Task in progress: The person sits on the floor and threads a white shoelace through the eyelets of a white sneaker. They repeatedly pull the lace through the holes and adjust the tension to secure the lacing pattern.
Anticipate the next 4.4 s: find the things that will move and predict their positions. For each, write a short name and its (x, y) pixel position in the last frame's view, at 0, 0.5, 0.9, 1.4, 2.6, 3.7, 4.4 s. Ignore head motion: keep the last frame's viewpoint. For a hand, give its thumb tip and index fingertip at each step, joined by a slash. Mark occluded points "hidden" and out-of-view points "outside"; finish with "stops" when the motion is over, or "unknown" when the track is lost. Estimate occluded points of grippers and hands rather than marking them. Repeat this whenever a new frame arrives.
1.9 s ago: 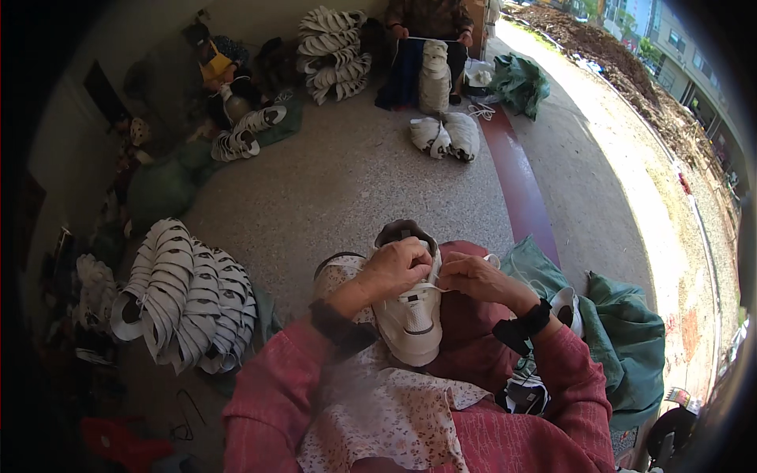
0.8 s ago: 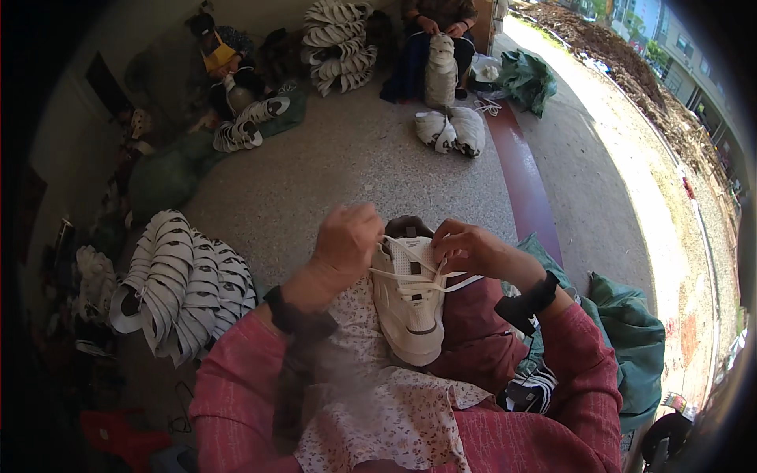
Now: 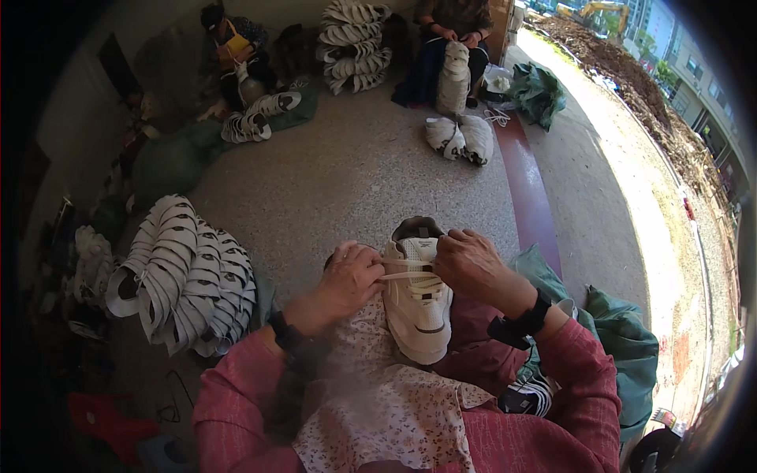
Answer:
white shoelace: (414, 274) (409, 271) (409, 279) (414, 283) (414, 287) (428, 279) (441, 276)
left hand: (384, 287)/(382, 273) (200, 223)/(214, 209) (186, 284)/(195, 272) (178, 301)/(183, 289) (406, 277)/(398, 271) (413, 287)/(407, 282) (413, 296)/(420, 281)
right hand: (443, 267)/(444, 265) (443, 267)/(444, 266) (441, 265)/(443, 265) (615, 261)/(606, 263) (417, 287)/(418, 287) (479, 200)/(475, 205) (629, 186)/(629, 189)

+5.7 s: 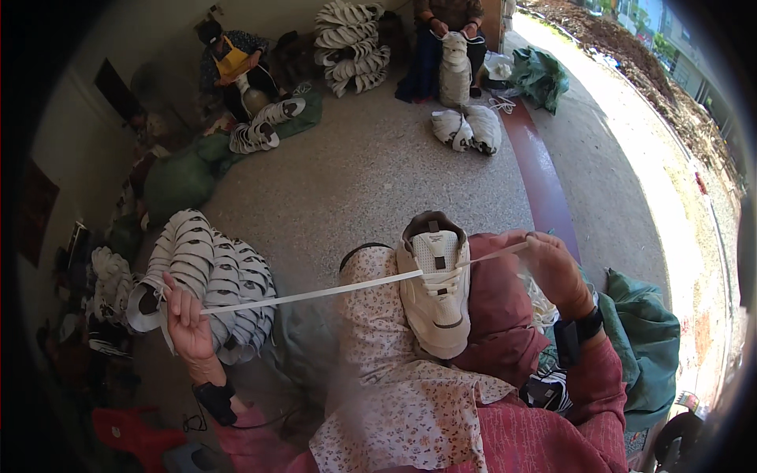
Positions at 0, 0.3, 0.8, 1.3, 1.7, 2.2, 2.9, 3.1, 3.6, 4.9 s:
left hand: (166, 293)/(170, 273) (169, 288)/(175, 278) (384, 266)/(389, 270) (427, 263)/(427, 258) (429, 263)/(428, 257) (429, 262)/(428, 256) (426, 261)/(425, 254) (427, 265)/(426, 256) (339, 236)/(337, 236) (428, 266)/(426, 260)
right hand: (532, 231)/(526, 261) (650, 234)/(643, 237) (512, 249)/(507, 237) (457, 271)/(459, 268) (464, 260)/(464, 255) (460, 265)/(457, 263) (454, 265)/(450, 259) (457, 260)/(455, 260) (468, 239)/(465, 226) (457, 261)/(456, 261)

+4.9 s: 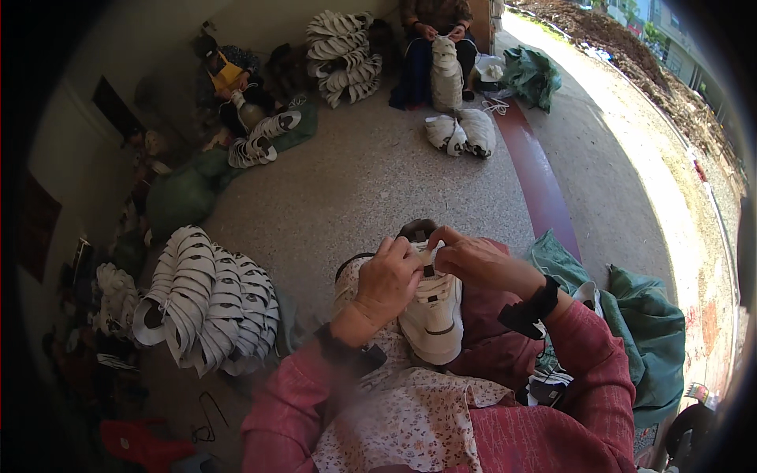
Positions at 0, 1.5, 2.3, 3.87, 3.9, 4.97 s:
white shoelace: (433, 278) (417, 278) (434, 280) (429, 284) (430, 283) (458, 270)
left hand: (419, 274)/(417, 269) (135, 336)/(143, 341) (414, 268)/(414, 269) (423, 262)/(421, 236) (424, 263)/(423, 238) (429, 250)/(435, 243)
right hand: (448, 268)/(447, 268) (471, 233)/(464, 243) (463, 241)/(461, 248) (453, 276)/(456, 272) (453, 277)/(456, 272) (633, 239)/(633, 245)

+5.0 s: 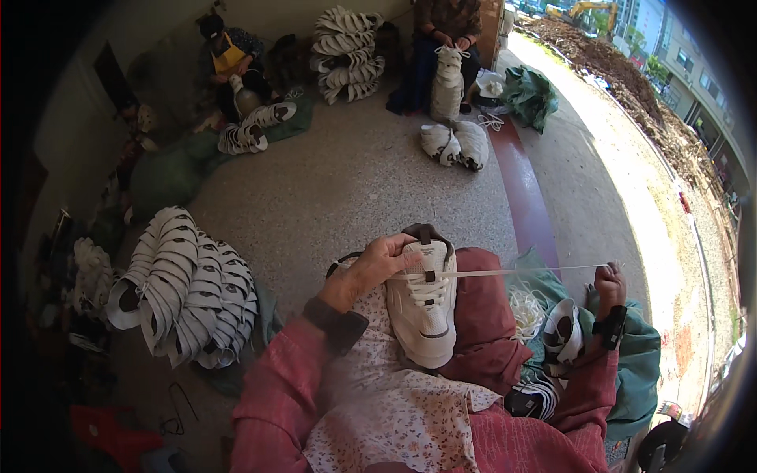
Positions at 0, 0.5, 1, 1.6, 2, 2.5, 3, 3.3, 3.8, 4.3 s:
white shoelace: (438, 278) (432, 281) (427, 286) (427, 285) (424, 280) (421, 281) (424, 284) (424, 287) (430, 279) (414, 282)
left hand: (422, 255)/(426, 249) (406, 285)/(407, 277) (411, 290)/(405, 284) (414, 268)/(402, 266) (381, 272)/(369, 284) (312, 294)/(303, 286) (409, 280)/(412, 229) (413, 279)/(414, 232) (407, 276)/(410, 235) (432, 262)/(431, 257)
right hand: (610, 257)/(610, 262) (520, 254)/(526, 230) (450, 277)/(453, 275) (456, 282)/(458, 294) (531, 250)/(514, 261) (598, 265)/(596, 270) (492, 297)/(481, 304) (452, 266)/(444, 271) (508, 254)/(500, 255) (560, 281)/(556, 280)

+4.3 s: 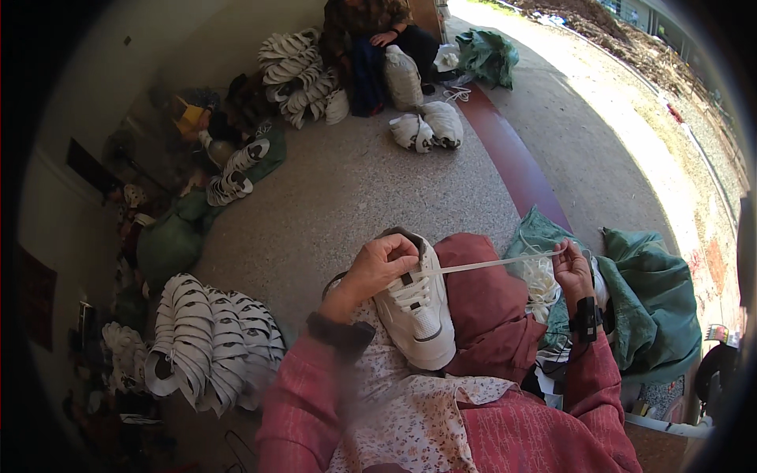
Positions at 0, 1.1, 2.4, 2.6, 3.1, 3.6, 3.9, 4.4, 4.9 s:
white sneaker: (414, 300) (414, 301) (417, 301) (411, 301) (411, 300) (411, 302) (404, 303) (414, 300) (432, 295)
white shoelace: (421, 279) (419, 282) (422, 281) (408, 278) (405, 276) (407, 280) (398, 286) (399, 284) (413, 284)
left hand: (417, 262)/(416, 257) (417, 271)/(420, 266) (415, 269)/(413, 266) (341, 231)/(335, 230) (360, 258)/(361, 238) (379, 236)/(374, 230) (372, 307)/(376, 311) (267, 324)/(272, 323) (237, 338)/(243, 329)
right hand: (570, 239)/(566, 239) (442, 261)/(441, 266) (433, 254)/(422, 243) (435, 256)/(417, 247) (450, 249)/(436, 241) (425, 252)/(419, 251) (407, 260)/(411, 257) (420, 270)/(424, 274) (567, 272)/(576, 278)

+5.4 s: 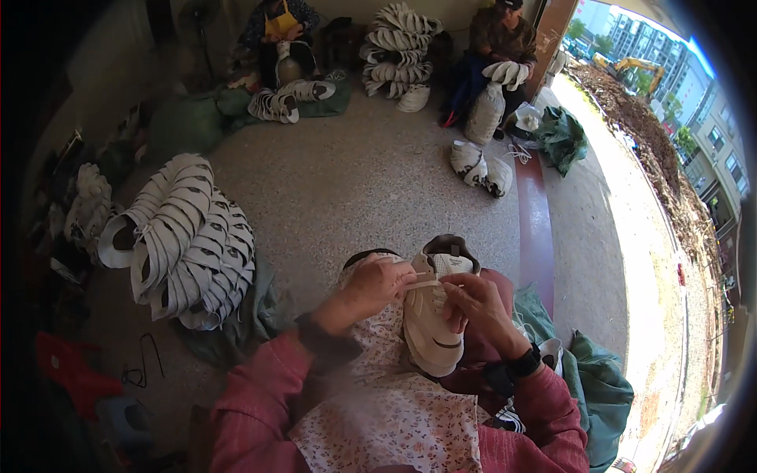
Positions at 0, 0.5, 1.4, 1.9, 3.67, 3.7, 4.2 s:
white sneaker: (436, 307) (438, 311) (435, 310) (436, 314) (462, 307) (460, 306) (441, 311)
white shoelace: (431, 284) (430, 290) (456, 300) (448, 299) (475, 302) (474, 301) (465, 286)
left hand: (410, 279)/(408, 279) (422, 284)/(415, 287) (438, 290)/(435, 280) (429, 288)/(430, 275) (452, 296)/(453, 285) (452, 295)/(453, 284) (440, 289)/(438, 285)
right hand: (450, 286)/(443, 285) (443, 288)/(439, 292) (446, 275)/(445, 273) (446, 282)/(441, 277) (464, 245)/(459, 252) (464, 245)/(459, 251) (587, 203)/(592, 211)

